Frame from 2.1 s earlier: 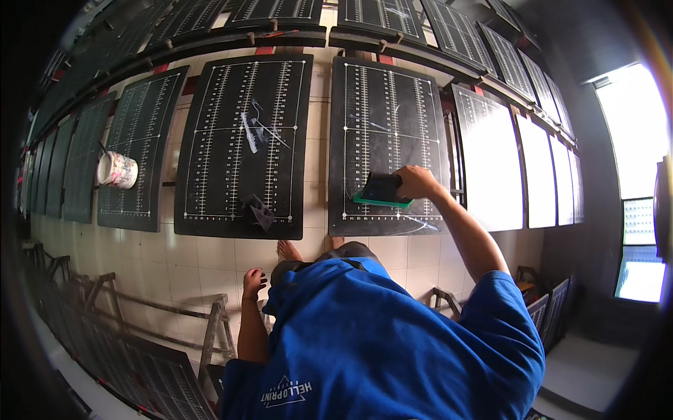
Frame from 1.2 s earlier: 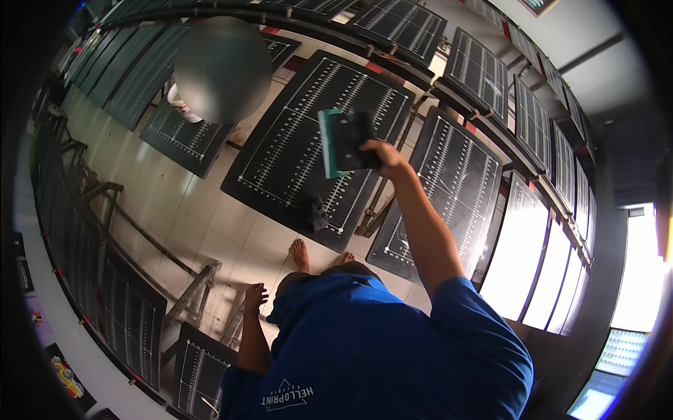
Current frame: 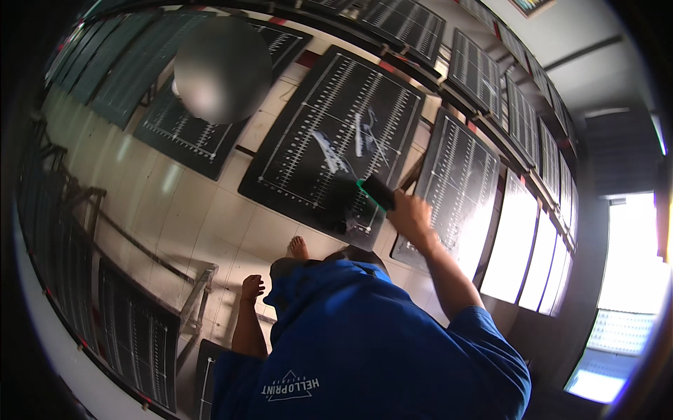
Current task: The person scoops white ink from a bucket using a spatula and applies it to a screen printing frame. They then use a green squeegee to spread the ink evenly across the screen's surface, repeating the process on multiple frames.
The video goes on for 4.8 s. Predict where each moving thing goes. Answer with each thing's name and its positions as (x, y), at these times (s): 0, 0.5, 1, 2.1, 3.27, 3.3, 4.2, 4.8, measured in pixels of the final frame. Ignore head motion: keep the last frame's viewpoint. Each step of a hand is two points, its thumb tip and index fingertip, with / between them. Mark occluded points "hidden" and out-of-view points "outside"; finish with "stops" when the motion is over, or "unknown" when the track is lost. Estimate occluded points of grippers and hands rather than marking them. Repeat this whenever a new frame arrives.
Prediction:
black squeegee with green blade: (377, 192) (456, 175) (435, 194) (469, 212) (402, 78) (411, 85) (448, 248) (476, 158)
dark crumpled rag: (345, 213) (345, 213) (345, 213) (345, 213) (341, 204) (343, 204) (328, 214) (328, 216)
left hand: (260, 275)/(261, 275) (262, 268)/(263, 268) (313, 313)/(312, 312) (318, 321)/(317, 320) (350, 222)/(343, 202) (351, 221)/(345, 200) (325, 222)/(314, 210) (327, 220)/(319, 218)
right hand: (391, 209)/(399, 201) (467, 189)/(468, 182) (448, 204)/(446, 197) (480, 218)/(474, 216) (410, 97)/(414, 86) (417, 103)/(421, 93) (450, 268)/(453, 251) (486, 169)/(484, 163)

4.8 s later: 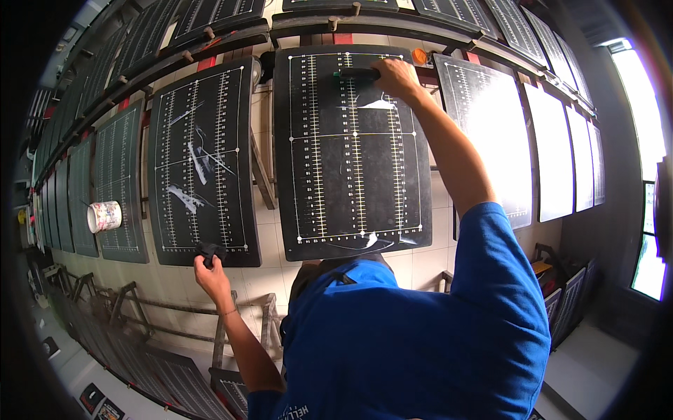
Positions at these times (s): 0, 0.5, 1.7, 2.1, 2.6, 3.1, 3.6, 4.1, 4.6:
black squeegee with green blade: (357, 76) (366, 176) (200, 236) (188, 217) (206, 233) (215, 211) (260, 220) (359, 223) (379, 215)
dark crumpled rag: (210, 253) (216, 237) (155, 277) (152, 276) (150, 277) (150, 271) (155, 255) (179, 238) (225, 246)
left hand: (214, 256)/(208, 257) (220, 242)/(217, 241) (162, 278)/(160, 278) (158, 276)/(157, 275) (156, 277)/(155, 277) (157, 272)/(156, 272) (161, 257)/(161, 255) (182, 239)/(181, 237) (224, 253)/(222, 247)
right hand: (380, 80)/(374, 74) (385, 190)/(378, 176) (212, 254)/(201, 240) (198, 225)/(198, 206) (223, 239)/(223, 231) (233, 225)/(233, 217) (279, 245)/(273, 227) (365, 245)/(366, 230) (394, 239)/(389, 217)

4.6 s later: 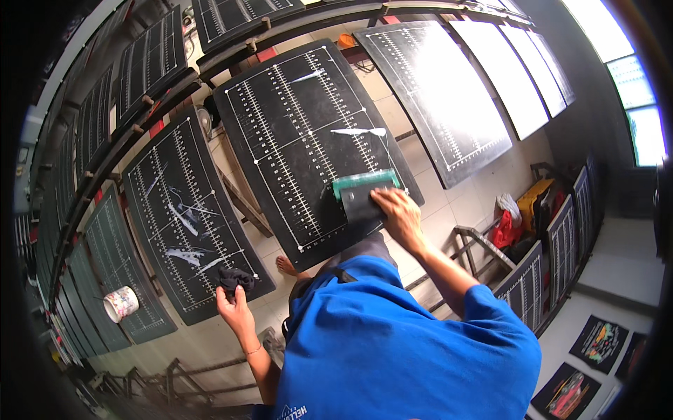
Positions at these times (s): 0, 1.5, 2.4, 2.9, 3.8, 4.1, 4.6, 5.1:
black squeegee with green blade: (365, 195) (302, 68) (344, 188) (251, 183) (147, 163) (180, 181) (296, 177) (328, 217)
dark crumpled rag: (236, 280) (287, 340) (232, 313) (246, 338) (252, 347) (251, 341) (245, 330) (237, 304)
left hand: (238, 287)/(235, 283) (288, 341)/(288, 346) (229, 312)/(230, 314) (244, 337)/(246, 338) (249, 348)/(251, 347) (249, 342)/(250, 341) (242, 329)/(244, 329) (235, 304)/(236, 303)
right hand: (389, 212)/(374, 193) (326, 60)/(313, 58) (359, 199)/(363, 196) (264, 190)/(264, 190) (160, 163)/(156, 153) (195, 178)/(186, 174) (307, 199)/(313, 184) (349, 232)/(337, 217)

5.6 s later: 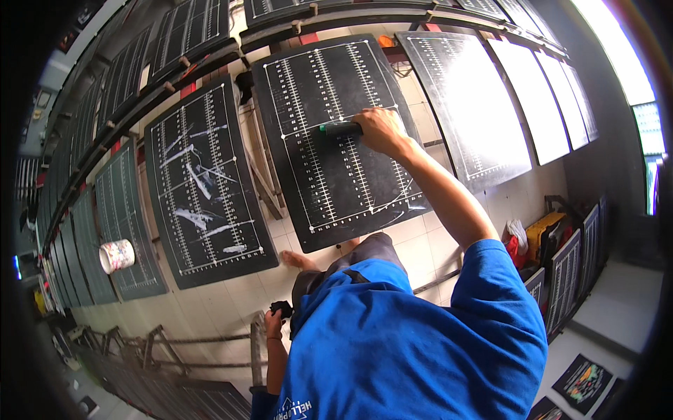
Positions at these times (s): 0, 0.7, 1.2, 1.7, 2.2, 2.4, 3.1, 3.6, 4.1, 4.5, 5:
black squeegee with green blade: (342, 130) (384, 212) (411, 193) (329, 195) (202, 237) (206, 266) (294, 206) (360, 226) (335, 153) (295, 105) (369, 143)
dark crumpled rag: (281, 309) (294, 303) (293, 276) (347, 243) (313, 258) (302, 273) (289, 276) (311, 261) (323, 272) (357, 280) (362, 302)
left hand: (281, 309)/(281, 309) (293, 302)/(293, 304) (294, 277)/(293, 276) (341, 243)/(346, 236) (310, 263)/(311, 260) (302, 271)/(303, 268) (288, 281)/(288, 279) (309, 266)/(311, 259) (323, 278)/(322, 272) (359, 281)/(358, 280) (364, 303)/(361, 297)
right hand: (365, 127)/(360, 125) (406, 212)/(391, 206) (427, 210)/(423, 196) (342, 208)/(350, 203) (222, 244)/(220, 234) (214, 268)/(209, 262) (320, 213)/(313, 204) (381, 238)/(362, 225) (352, 161)/(338, 153) (312, 104)/(298, 103) (392, 143)/(374, 142)

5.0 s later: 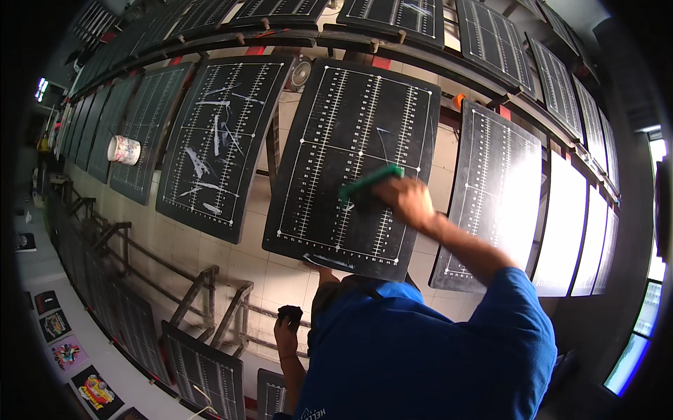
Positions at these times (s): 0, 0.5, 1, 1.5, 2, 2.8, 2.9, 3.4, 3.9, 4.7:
black squeegee with green blade: (371, 188) (375, 209) (415, 88) (390, 146) (346, 186) (315, 190) (333, 154) (351, 209) (419, 98) (352, 257)
dark crumpled rag: (290, 315) (282, 313) (275, 322) (276, 320) (262, 317) (277, 333) (271, 327) (269, 328) (256, 320) (263, 268)
left hand: (292, 317)/(293, 311) (284, 315)/(284, 309) (274, 323)/(275, 320) (277, 320)/(276, 318) (264, 318)/(263, 316) (278, 334)/(276, 333) (273, 328)/(271, 327) (271, 330)/(269, 328) (257, 323)/(256, 321) (261, 271)/(260, 270)
right hand: (391, 200)/(376, 190) (391, 218)/(382, 206) (435, 99)/(432, 93) (416, 155)/(409, 151) (349, 206)/(343, 192) (324, 203)/(323, 194) (362, 155)/(358, 147) (369, 213)/(362, 199) (436, 111)/(430, 102) (348, 281)/(359, 270)

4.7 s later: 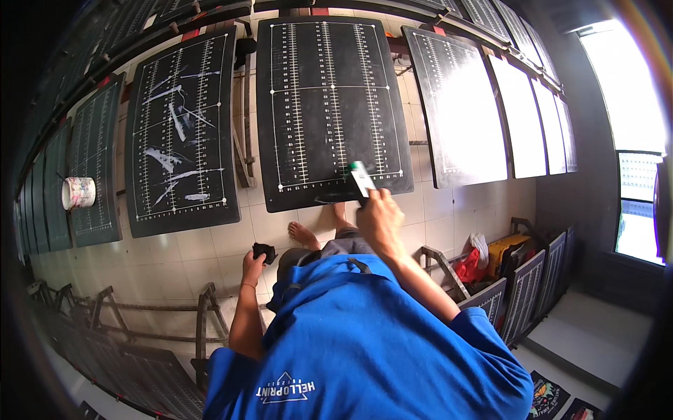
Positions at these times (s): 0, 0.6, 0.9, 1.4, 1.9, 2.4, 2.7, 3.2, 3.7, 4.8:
black squeegee with green blade: (361, 183) (289, 161) (288, 144) (319, 204) (291, 129) (396, 185) (428, 161) (450, 135) (368, 138) (473, 107)
dark crumpled rag: (264, 252) (266, 261) (275, 255) (337, 243) (364, 244) (370, 242) (329, 241) (275, 211) (388, 194) (377, 228)
left hand: (263, 255)/(261, 256) (266, 262)/(264, 262) (275, 258)/(273, 257) (339, 247)/(332, 245) (367, 248)/(365, 247) (375, 244)/(370, 243) (332, 239)/(323, 242) (278, 205)/(275, 207) (396, 195)/(393, 199) (385, 223)/(377, 219)
right hand: (368, 207)/(372, 193) (299, 173)/(305, 162) (313, 147)/(300, 136) (337, 197)/(321, 203) (315, 115)/(298, 117) (411, 173)/(395, 182) (450, 153)/(435, 151) (470, 143)/(461, 133) (397, 135)/(380, 127) (482, 125)/(476, 114)

